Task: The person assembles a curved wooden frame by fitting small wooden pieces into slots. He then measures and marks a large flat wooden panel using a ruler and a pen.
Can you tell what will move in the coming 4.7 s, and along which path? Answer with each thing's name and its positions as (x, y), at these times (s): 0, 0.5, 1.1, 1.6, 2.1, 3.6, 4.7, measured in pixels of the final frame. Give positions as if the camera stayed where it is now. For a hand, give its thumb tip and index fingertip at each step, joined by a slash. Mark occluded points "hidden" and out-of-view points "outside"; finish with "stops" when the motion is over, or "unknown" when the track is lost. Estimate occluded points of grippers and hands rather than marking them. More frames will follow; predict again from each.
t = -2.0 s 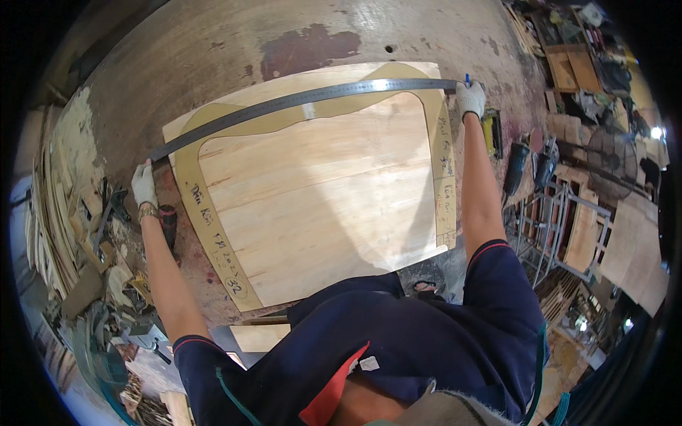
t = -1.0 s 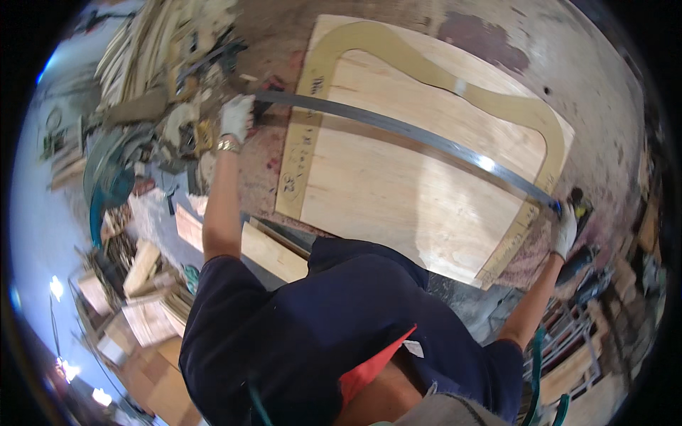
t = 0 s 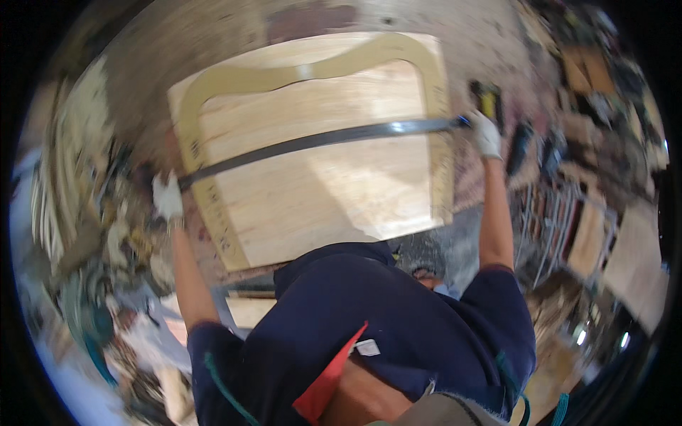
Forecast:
long steel ruler: (320, 140) (312, 139) (320, 141) (315, 143) (302, 154) stops
blue and white pen: (465, 121) (451, 122) (490, 107) (484, 79) (235, 78) (188, 111) (199, 79)
left hand: (173, 170)/(162, 172) (208, 168)/(185, 170) (212, 168)/(191, 176) (214, 170)/(195, 176) (219, 138)/(204, 137) (229, 133)/(206, 134) (225, 105)/(212, 104)
right hand: (468, 127)/(467, 114) (454, 126)/(453, 117) (477, 110)/(489, 112) (474, 78)/(477, 78) (227, 77)/(230, 83) (181, 119)/(193, 111) (192, 85)/(204, 81)

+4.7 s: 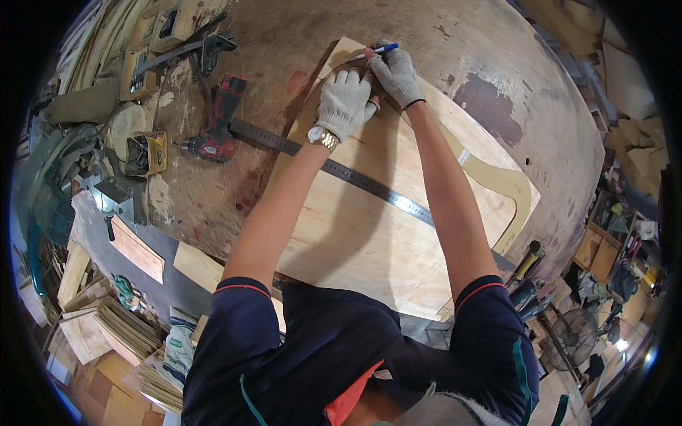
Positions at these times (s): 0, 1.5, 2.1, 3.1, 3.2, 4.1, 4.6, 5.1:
blue and white pen: (373, 52) (427, 81) (447, 119) (466, 143) (468, 144) (495, 162) (493, 157) (515, 162)
left hand: (371, 99)/(361, 87) (396, 101)/(379, 89) (405, 110)/(372, 92) (434, 147)/(405, 122) (435, 150)/(406, 123) (435, 151)/(407, 124) (473, 188)/(470, 176) (475, 188)/(477, 167)
right hand: (364, 51)/(372, 57) (422, 75)/(422, 77) (441, 114)/(439, 116) (457, 142)/(458, 136) (461, 143)/(461, 137) (494, 158)/(487, 162) (493, 155)/(486, 154) (514, 158)/(509, 162)

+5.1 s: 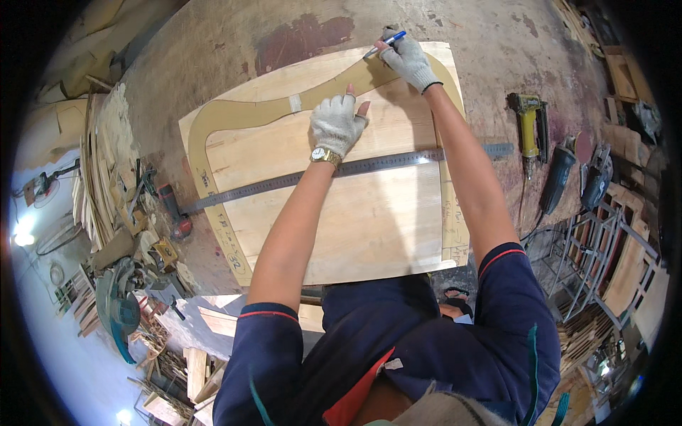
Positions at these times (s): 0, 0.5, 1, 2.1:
blue and white pen: (386, 44) (380, 43) (409, 35) (464, 86)
left hand: (366, 106)/(350, 89) (403, 87)/(391, 70) (410, 83)/(385, 66) (427, 86)/(380, 57)
right hand: (375, 43)/(385, 50) (373, 43)/(376, 44) (401, 35)/(404, 39) (457, 87)/(458, 84)

